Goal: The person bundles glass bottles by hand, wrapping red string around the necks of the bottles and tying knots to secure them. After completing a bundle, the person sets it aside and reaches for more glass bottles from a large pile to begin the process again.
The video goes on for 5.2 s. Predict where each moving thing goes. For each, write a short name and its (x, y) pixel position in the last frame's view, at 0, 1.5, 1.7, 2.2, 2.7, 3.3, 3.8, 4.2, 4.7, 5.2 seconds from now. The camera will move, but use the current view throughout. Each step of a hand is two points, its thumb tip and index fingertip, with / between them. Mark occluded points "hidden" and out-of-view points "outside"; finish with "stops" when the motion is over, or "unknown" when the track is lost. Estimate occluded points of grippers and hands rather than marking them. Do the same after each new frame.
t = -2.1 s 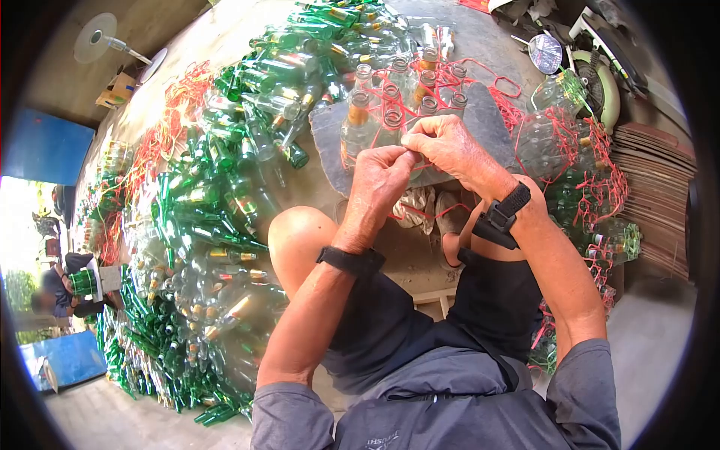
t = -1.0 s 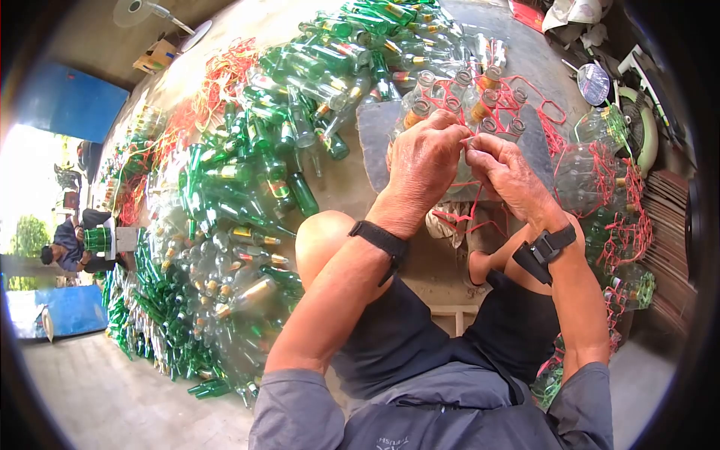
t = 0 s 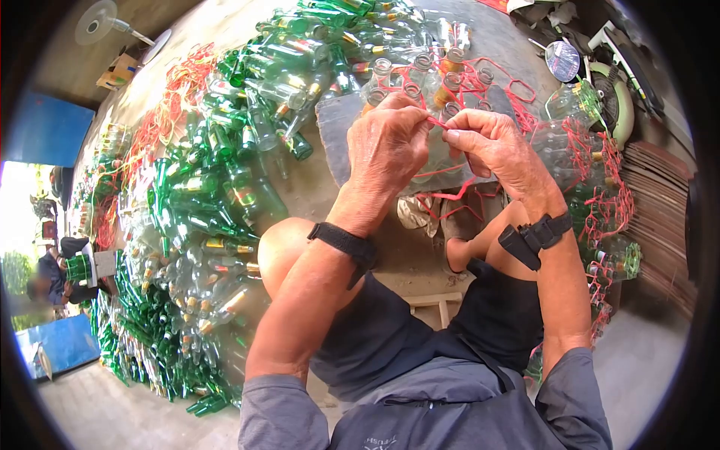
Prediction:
red plastic string: (436, 123) (422, 104) (422, 102) (421, 102) (421, 101) (425, 107) (423, 108) (421, 107) (417, 101) (418, 100)
left hand: (422, 124)/(426, 120) (422, 111)/(418, 113) (425, 111)/(420, 112) (423, 111)/(420, 115) (421, 110)/(417, 105) (416, 111)/(421, 112) (419, 108)/(418, 104) (415, 108)/(414, 101) stops
right hand: (450, 136)/(446, 142) (429, 100)/(431, 91) (431, 100)/(428, 95) (433, 101)/(428, 92) (435, 103)/(429, 89) (436, 107)/(432, 94) (435, 110)/(434, 98) (430, 112)/(427, 100) (430, 111)/(433, 106) (425, 109)/(435, 110)

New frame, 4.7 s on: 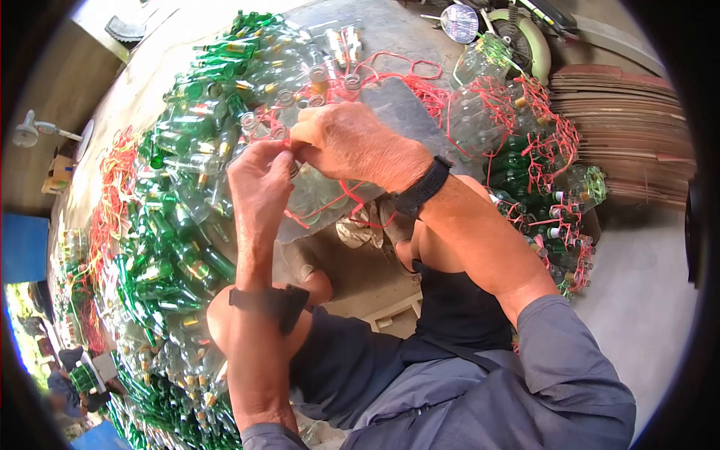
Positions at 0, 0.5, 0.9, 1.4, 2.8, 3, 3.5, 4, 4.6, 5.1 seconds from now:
red plastic string: (288, 143) (288, 142) (289, 144) (290, 143) (303, 151) (300, 148) (308, 155) (314, 156) stops
left hand: (287, 149)/(292, 145) (286, 152)/(290, 146) (286, 151)/(289, 144) (289, 149)/(290, 143) (289, 150)/(293, 143) (290, 151)/(293, 143) (296, 152)/(298, 145) stops
right hand: (302, 148)/(305, 141) (297, 148)/(309, 143) (300, 150)/(307, 140) (296, 152)/(301, 137) (308, 154)/(314, 139) (306, 152)/(314, 141) (320, 167)/(323, 158) (333, 181)/(335, 171) (340, 195)/(342, 186) (342, 198)/(349, 192)

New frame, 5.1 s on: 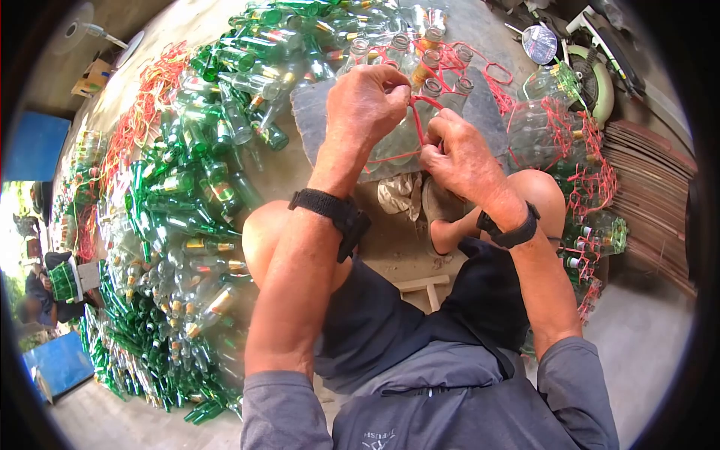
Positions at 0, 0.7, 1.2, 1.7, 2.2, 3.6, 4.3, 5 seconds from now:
red plastic string: (417, 101) (419, 102) (421, 103) (425, 104) (429, 104) (440, 61) (422, 64) (418, 55)
left hand: (405, 89)/(403, 84) (408, 93)/(406, 86) (407, 92)/(405, 84) (408, 93)/(404, 85) (407, 92)/(403, 85) (431, 63)/(437, 68) (407, 56)/(397, 41) (406, 71)/(406, 67)
right hand: (430, 147)/(437, 145) (423, 141)/(425, 145) (434, 149)/(439, 151) (457, 133)/(465, 125) (479, 136)/(487, 139) (480, 61)/(481, 59) (481, 46)/(477, 35) (443, 84)/(436, 63)

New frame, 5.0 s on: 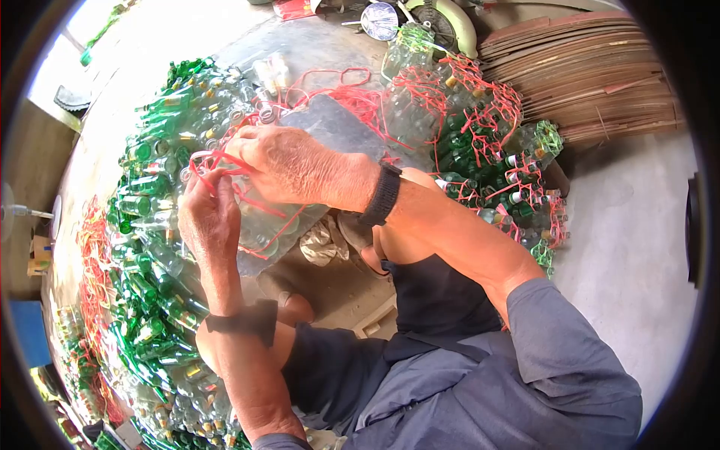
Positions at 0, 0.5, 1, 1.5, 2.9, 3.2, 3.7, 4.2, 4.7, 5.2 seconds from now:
right hand: (246, 177)/(230, 164) (369, 211)/(367, 199) (415, 233)/(404, 208) (448, 256)/(447, 215) (440, 257)/(445, 216) (440, 257)/(445, 216) (439, 257)/(446, 217) (443, 267)/(447, 227) (500, 243)/(511, 220) (487, 265)/(504, 233)

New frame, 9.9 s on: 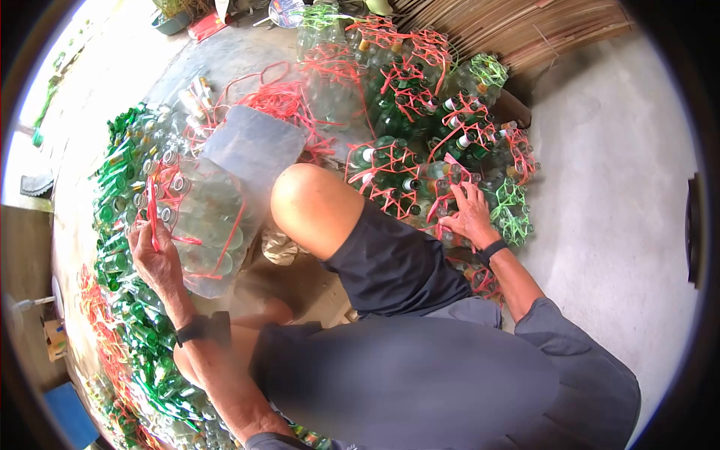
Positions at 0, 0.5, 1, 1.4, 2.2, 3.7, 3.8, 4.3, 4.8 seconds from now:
right hand: (444, 222)/(453, 187) (444, 222)/(453, 186) (445, 222)/(454, 186) (452, 218)/(457, 186) (494, 216)/(502, 198) (475, 227)/(473, 210) (481, 236)/(479, 223) (484, 292)/(486, 267) (478, 290)/(482, 266)

